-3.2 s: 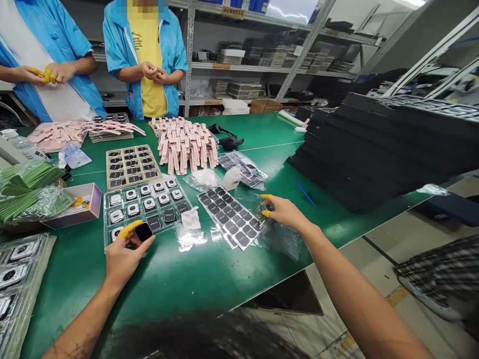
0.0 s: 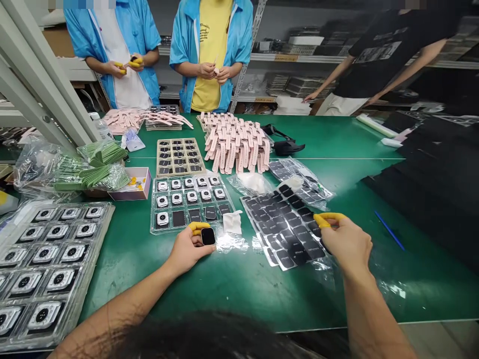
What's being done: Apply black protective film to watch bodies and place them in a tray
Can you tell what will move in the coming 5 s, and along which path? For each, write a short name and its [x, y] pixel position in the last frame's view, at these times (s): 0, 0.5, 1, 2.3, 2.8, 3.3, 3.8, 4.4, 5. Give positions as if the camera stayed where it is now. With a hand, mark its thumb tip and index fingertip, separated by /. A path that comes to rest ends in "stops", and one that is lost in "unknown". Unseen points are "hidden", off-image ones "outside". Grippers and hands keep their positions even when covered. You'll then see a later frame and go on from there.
smartwatch body with black screen: [208, 236] [207, 247] [173, 229] [190, 239] [217, 246] [209, 241] stops
sheet of black protective films: hidden [259, 246] [209, 273] [211, 292] [214, 291] [202, 280] [207, 276] stops
single black protective film: hidden hidden hidden hidden hidden hidden [235, 253] [211, 240] [210, 240]
left hand: [220, 250]/[208, 230] [215, 271]/[209, 236] [184, 236]/[170, 219] [205, 254]/[196, 233] [222, 263]/[219, 243] [218, 257]/[210, 235] [215, 254]/[210, 234] stops

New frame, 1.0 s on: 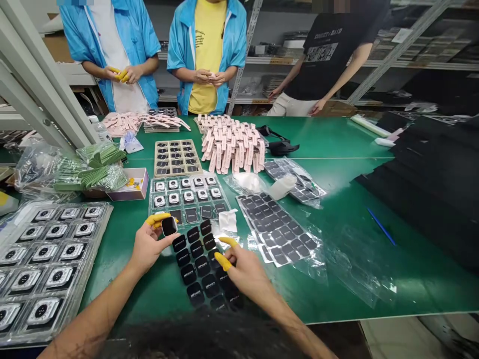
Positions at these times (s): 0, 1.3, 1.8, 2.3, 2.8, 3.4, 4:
smartwatch body with black screen: [169, 226] [186, 237] [212, 244] [204, 239] stops
sheet of black protective films: [204, 269] [206, 287] [209, 288] [196, 275] [202, 272] stops
single black protective film: hidden hidden hidden hidden [227, 249] [206, 238] [205, 238]
left hand: [179, 233]/[167, 217] [200, 251]/[192, 231] [216, 260]/[214, 240] [212, 254]/[206, 233] [211, 251]/[206, 232] stops
right hand: [220, 252]/[221, 248] [192, 232]/[193, 236] [238, 297]/[223, 279] [224, 261]/[214, 266] [225, 244]/[229, 246] [202, 235]/[210, 232] [201, 233]/[209, 231]

